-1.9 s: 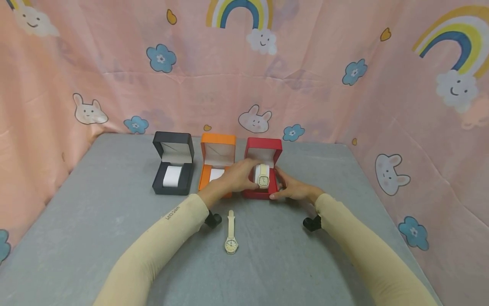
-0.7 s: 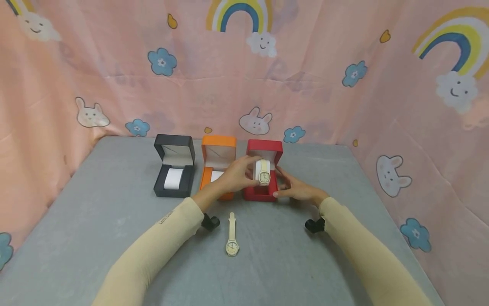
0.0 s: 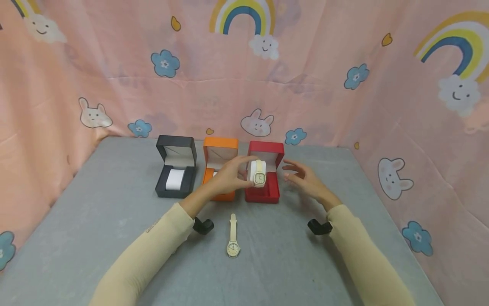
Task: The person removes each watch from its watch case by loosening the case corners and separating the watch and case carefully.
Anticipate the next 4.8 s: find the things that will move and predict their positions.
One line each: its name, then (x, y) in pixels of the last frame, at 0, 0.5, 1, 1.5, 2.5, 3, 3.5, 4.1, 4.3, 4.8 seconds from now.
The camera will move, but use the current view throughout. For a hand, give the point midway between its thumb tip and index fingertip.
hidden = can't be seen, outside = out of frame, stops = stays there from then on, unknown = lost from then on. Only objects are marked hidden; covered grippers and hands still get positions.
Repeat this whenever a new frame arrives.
cream watch with square face: (260, 175) (254, 174) (246, 169) (242, 167) (237, 167) (240, 168) (242, 172) (243, 173) stops
white watch cushion: (255, 172) (250, 170) (241, 166) (237, 164) (233, 164) (235, 165) (235, 168) stops
left hand: (263, 170) (257, 169) (249, 166) (245, 163) (240, 163) (242, 164) stops
right hand: (289, 168) (283, 169) (261, 161) (255, 158) (248, 164) (245, 169) stops

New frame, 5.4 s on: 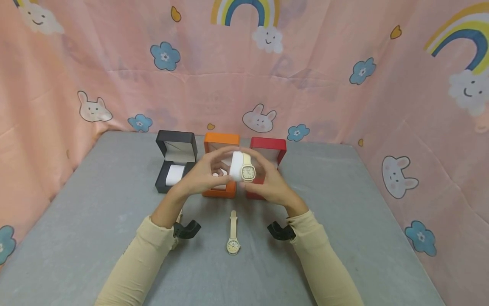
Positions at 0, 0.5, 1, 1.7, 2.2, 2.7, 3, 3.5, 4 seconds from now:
cream watch with square face: (248, 170) (249, 171) (253, 170) (256, 165) (254, 165) (254, 168) (258, 168) (261, 177) (268, 185)
white watch cushion: (238, 166) (238, 168) (238, 169) (237, 162) (237, 160) (238, 162) (240, 163) (244, 166) (251, 171)
left hand: (244, 163) (243, 164) (242, 164) (240, 160) (239, 158) (241, 160) (242, 161) (246, 164) (253, 169)
right hand: (247, 167) (249, 167) (252, 162) (261, 155) (259, 159) (259, 159) (262, 160) (266, 169) (272, 178)

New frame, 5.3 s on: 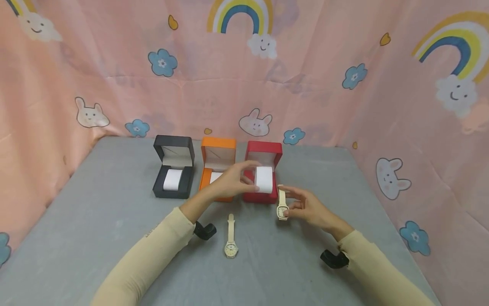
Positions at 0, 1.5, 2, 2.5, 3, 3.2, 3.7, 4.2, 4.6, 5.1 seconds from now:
cream watch with square face: (282, 207) (285, 234) stops
right hand: (287, 199) (290, 225) (289, 226) (290, 226) (290, 227) (290, 225) (293, 216) (294, 211) (295, 207) (296, 204)

